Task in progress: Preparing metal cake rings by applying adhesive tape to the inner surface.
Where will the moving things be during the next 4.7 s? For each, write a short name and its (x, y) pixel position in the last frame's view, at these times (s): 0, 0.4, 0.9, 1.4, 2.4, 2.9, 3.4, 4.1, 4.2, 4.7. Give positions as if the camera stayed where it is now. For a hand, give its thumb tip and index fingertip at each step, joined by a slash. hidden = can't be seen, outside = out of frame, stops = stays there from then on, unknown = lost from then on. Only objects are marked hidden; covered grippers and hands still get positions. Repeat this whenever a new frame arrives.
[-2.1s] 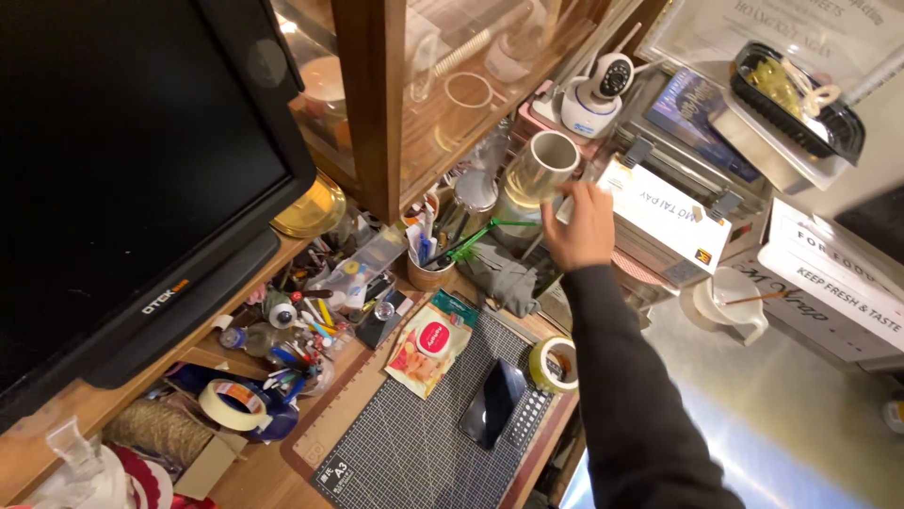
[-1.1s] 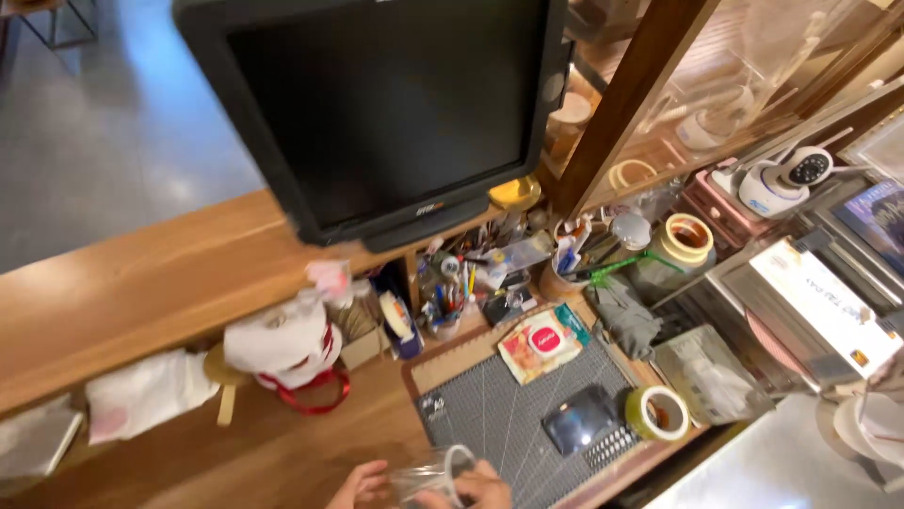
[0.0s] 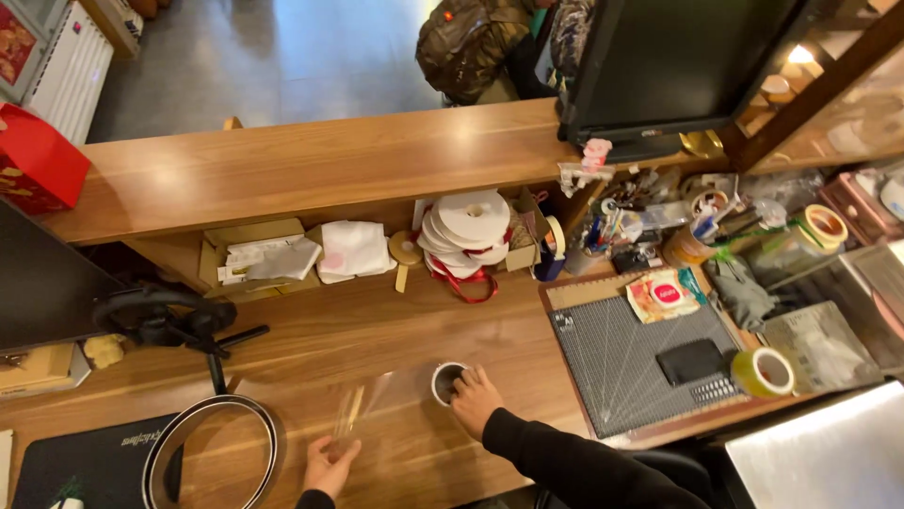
roll of clear plastic tape: (449, 385) (468, 390) (468, 390) (468, 390) (463, 386) (471, 389) (473, 385) (490, 365) (492, 363) (505, 368)
small pink scissors: hidden hidden hidden (564, 244) (495, 365) (496, 357) (494, 353) (500, 323) (509, 325) (509, 335)
left hand: (361, 441)/(332, 439) (385, 440)/(347, 407) unknown
right hand: (450, 404)/(460, 401) (501, 305)/(503, 309) (543, 188)/(551, 183) (554, 246)/(556, 251) (481, 390)/(486, 382) (491, 385)/(490, 365) (490, 376)/(487, 359) (493, 349)/(498, 331) (498, 351)/(504, 332) (512, 351)/(506, 339)

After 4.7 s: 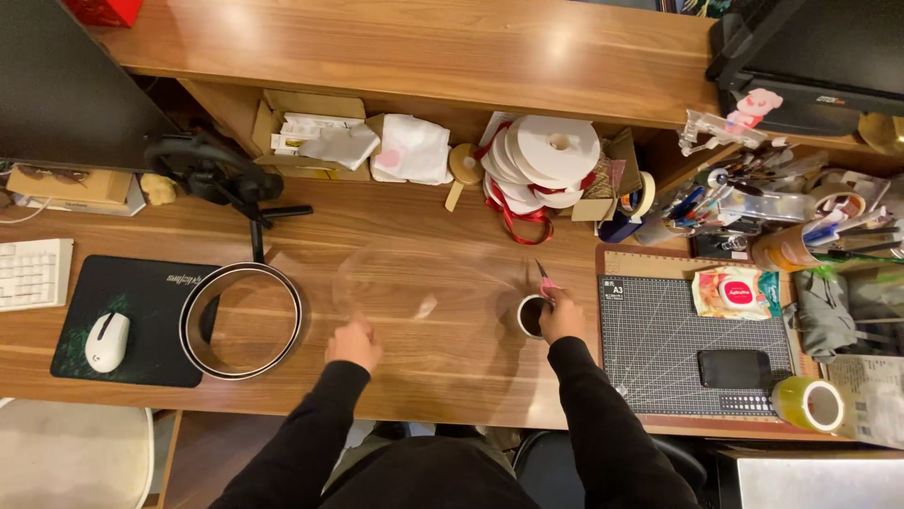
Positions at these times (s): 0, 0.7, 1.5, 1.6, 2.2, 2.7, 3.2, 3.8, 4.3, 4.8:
small pink scissors: (547, 284) (519, 278) (545, 280) (540, 275) (571, 282) (542, 281) (566, 299) (560, 372) (553, 412) (549, 403)
left hand: (373, 334)/(371, 334) (493, 327)/(479, 333) (379, 321)/(377, 312) (378, 321)/(375, 311) (468, 374)/(457, 359) (476, 358)/(472, 378) (464, 337)/(454, 330) (480, 286)/(470, 295) (410, 324)/(384, 338) (453, 353)/(445, 354)
right hand: (544, 300)/(542, 287) (530, 301)/(521, 291) (541, 308)/(538, 287) (543, 302)/(535, 284) (556, 311)/(559, 291) (548, 316)/(539, 293) (559, 329)/(557, 313) (568, 396)/(554, 388) (540, 419)/(546, 419) (534, 413)/(546, 412)

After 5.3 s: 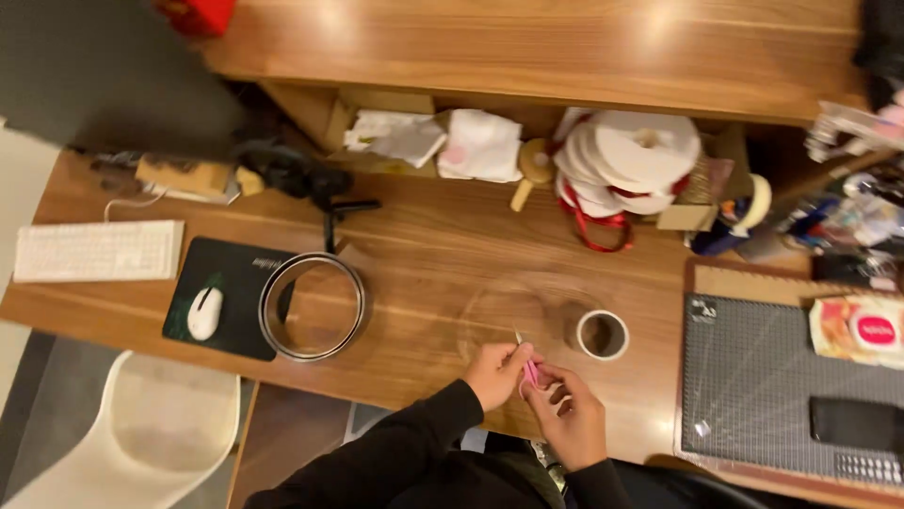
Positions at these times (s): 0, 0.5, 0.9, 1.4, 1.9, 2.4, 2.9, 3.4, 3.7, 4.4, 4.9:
roll of clear plastic tape: (599, 334) (599, 334) (599, 334) (610, 345) (620, 357) stops
small pink scissors: (528, 366) (495, 387) (598, 383) (631, 321) (618, 319) (550, 313) (561, 337) (567, 333) (626, 357) (637, 400) (644, 414)
left hand: (530, 346)/(539, 365) (494, 356)/(516, 361) (477, 329)/(460, 317) (500, 292)/(494, 293) (468, 326)/(462, 297) (428, 356)/(426, 351) (440, 348)/(428, 344) (430, 303)/(440, 333) (394, 321)/(411, 354) (498, 281)/(510, 305) (506, 291)/(513, 295)
right hand: (527, 389)/(540, 374) (508, 392)/(484, 400) (573, 377)/(604, 373) (627, 341)/(651, 321) (608, 336)/(635, 313) (551, 333)/(572, 312) (558, 365)/(580, 341) (552, 357)/(581, 335) (598, 366)/(642, 361) (613, 399)/(644, 411) (621, 415)/(645, 426)

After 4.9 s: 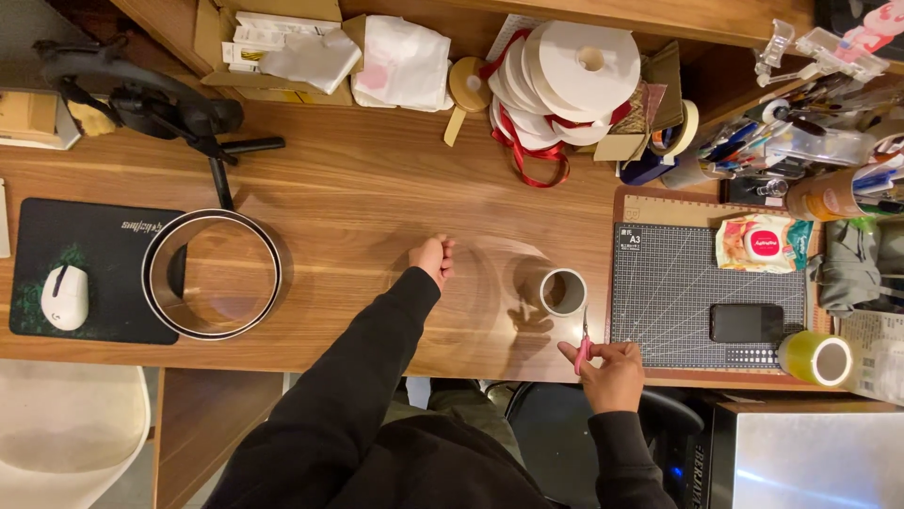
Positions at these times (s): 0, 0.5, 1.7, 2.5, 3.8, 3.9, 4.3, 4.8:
small pink scissors: (583, 346) (581, 349) (558, 341) (558, 330) (511, 277) (506, 277) (483, 283) (475, 288)
left hand: (445, 238)/(452, 242) (441, 227)/(451, 244) (437, 254)/(441, 275) (446, 236)/(449, 246) (454, 246)/(461, 256) (457, 250)/(463, 260) (462, 257)/(467, 267) (459, 262)/(462, 271)
right hand: (564, 351)/(584, 357) (558, 351)/(579, 367) (550, 357)/(556, 351) (550, 346)/(548, 350) (511, 265)/(505, 302) (500, 266)/(497, 301) (471, 279)/(479, 306) (463, 291)/(473, 314)

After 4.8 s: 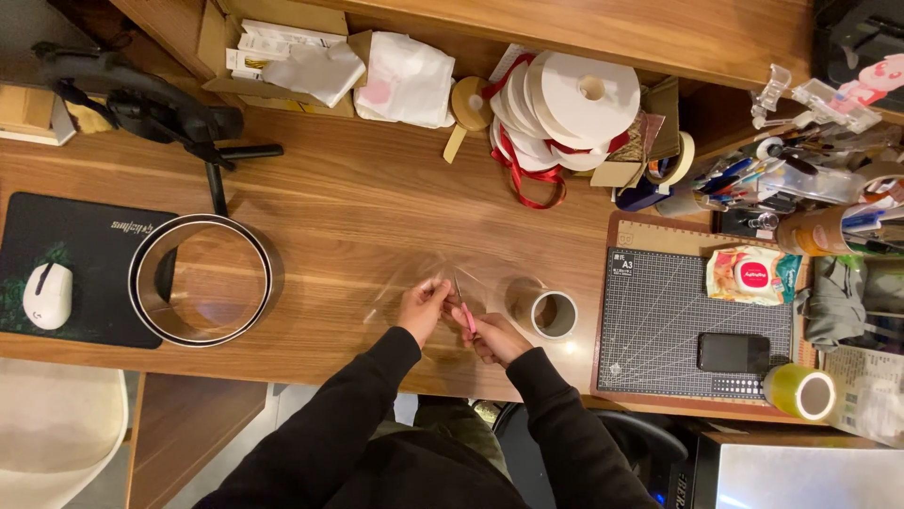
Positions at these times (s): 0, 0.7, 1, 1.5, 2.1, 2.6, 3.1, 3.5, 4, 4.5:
roll of clear plastic tape: (551, 312) (551, 312) (551, 312) (551, 312) (551, 312) (551, 312) (551, 312) (551, 312) (551, 312) (554, 338)
small pink scissors: (465, 311) (465, 306) (459, 306) (449, 313) (462, 312) (559, 365) (624, 299) (526, 257) (577, 288) (588, 309)
cut strip of clear plastic tape: (418, 297) (413, 301) (413, 305) (400, 310) (324, 274) (360, 186) (344, 207) stops
left hand: (450, 283)/(453, 291) (449, 289)/(453, 299) (445, 297)/(449, 305) (430, 310)/(431, 320) (375, 282)/(373, 293) (431, 186)/(412, 190) (430, 344)/(430, 329) (481, 286)/(487, 271) (434, 304)/(440, 303) (312, 322)/(301, 314)
right hand: (453, 314)/(461, 337) (456, 313)/(464, 333) (454, 316)/(457, 332) (441, 316)/(448, 334) (451, 316)/(456, 330) (551, 363)/(556, 363) (601, 307)/(620, 311) (525, 272)/(542, 252) (549, 293)/(580, 278) (570, 329)/(604, 314)

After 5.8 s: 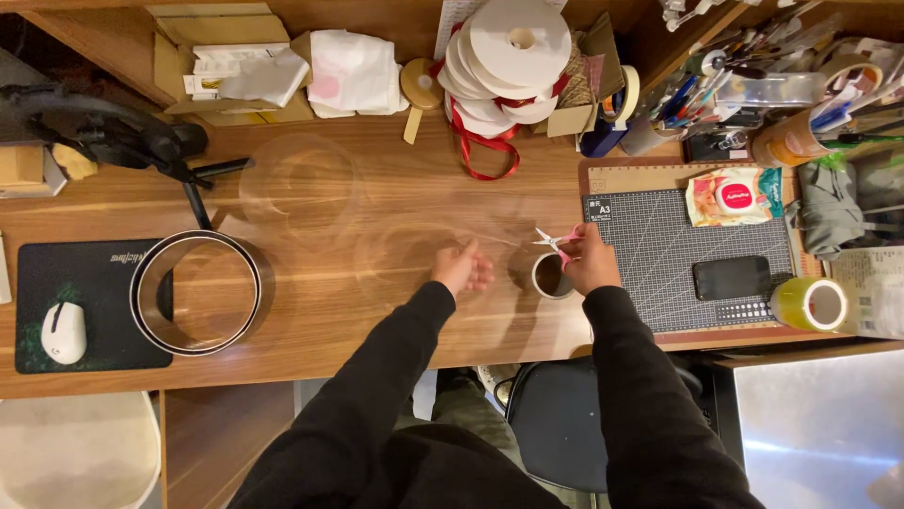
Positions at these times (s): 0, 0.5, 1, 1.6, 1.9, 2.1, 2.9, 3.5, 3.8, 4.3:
roll of clear plastic tape: (552, 276) (563, 267) (563, 267) (563, 267) (563, 267) (563, 267) (563, 267) (553, 262) (550, 257) (550, 255)
small pink scissors: (559, 243) (515, 258) (512, 254) (506, 257) (505, 263) (505, 260) (498, 247) (577, 256) (573, 236) (567, 232)
left hand: (477, 239)/(481, 256) (440, 347)/(428, 309) (482, 315)/(477, 297) (390, 230)/(418, 235) (374, 250)/(401, 246) (369, 242)/(402, 251) (470, 211)/(478, 238) (460, 222)/(465, 227) (451, 214)/(456, 219) (389, 209)/(409, 234)
right hand: (564, 263)/(574, 237) (511, 268)/(530, 251) (508, 269)/(531, 251) (509, 271)/(532, 251) (510, 278)/(529, 255) (508, 276)/(527, 254) (501, 262)/(524, 240) (562, 263)/(595, 247) (573, 251)/(585, 227) (560, 248)/(582, 225)

